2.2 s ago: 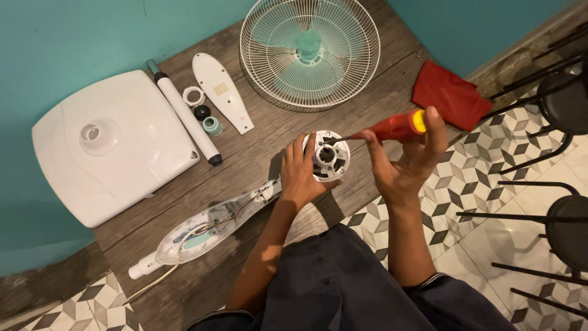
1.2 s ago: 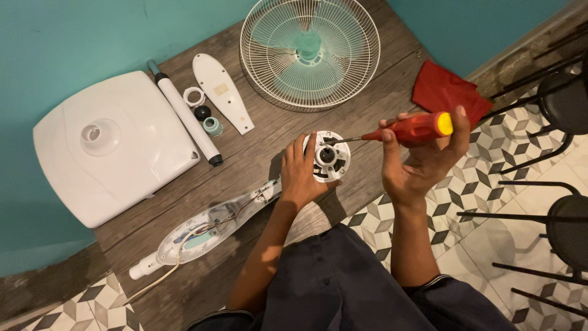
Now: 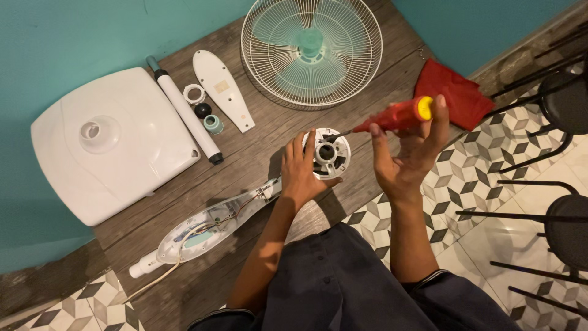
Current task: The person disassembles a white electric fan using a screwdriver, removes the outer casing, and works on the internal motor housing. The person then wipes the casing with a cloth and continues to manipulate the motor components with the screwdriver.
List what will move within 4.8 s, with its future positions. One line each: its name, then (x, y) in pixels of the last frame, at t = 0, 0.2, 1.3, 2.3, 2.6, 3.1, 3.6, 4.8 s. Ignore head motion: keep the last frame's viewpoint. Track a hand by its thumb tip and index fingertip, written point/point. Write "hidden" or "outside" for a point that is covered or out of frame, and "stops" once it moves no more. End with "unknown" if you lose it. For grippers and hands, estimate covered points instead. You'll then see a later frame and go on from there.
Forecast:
red screwdriver with yellow cap: (385, 120) (384, 123) (438, 143) (407, 151) (406, 150) (404, 149) (398, 150) (411, 142)
right hand: (374, 127)/(434, 105) (374, 130)/(432, 109) (428, 144)/(523, 145) (392, 154)/(465, 142) (391, 153)/(461, 141) (387, 152)/(458, 138) (384, 154)/(449, 134) (396, 146)/(468, 132)

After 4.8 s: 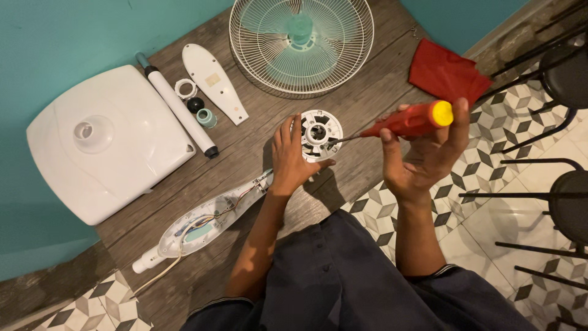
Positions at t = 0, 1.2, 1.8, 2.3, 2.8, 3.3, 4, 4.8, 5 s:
red screwdriver with yellow cap: (401, 124) (384, 116) (377, 111) (382, 113) (379, 113) (382, 118) (394, 125) (440, 126) (436, 122)
right hand: (386, 129)/(458, 109) (370, 126)/(432, 100) (368, 125)/(429, 95) (370, 123)/(432, 97) (371, 127)/(427, 98) (366, 133)/(425, 103) (371, 129)/(442, 104) (424, 122)/(513, 131) (429, 113)/(520, 135)

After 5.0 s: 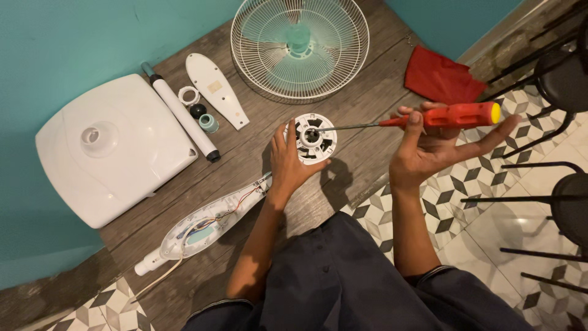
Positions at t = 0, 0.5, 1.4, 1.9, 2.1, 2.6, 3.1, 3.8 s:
red screwdriver with yellow cap: (424, 120) (426, 132) (400, 138) (371, 122) (375, 123) (370, 114) (373, 113) (367, 109)
right hand: (419, 112)/(503, 130) (422, 127)/(503, 140) (380, 137)/(453, 132) (360, 130)/(417, 104) (357, 130)/(416, 103) (360, 123)/(417, 93) (365, 120)/(419, 88) (360, 123)/(411, 95)

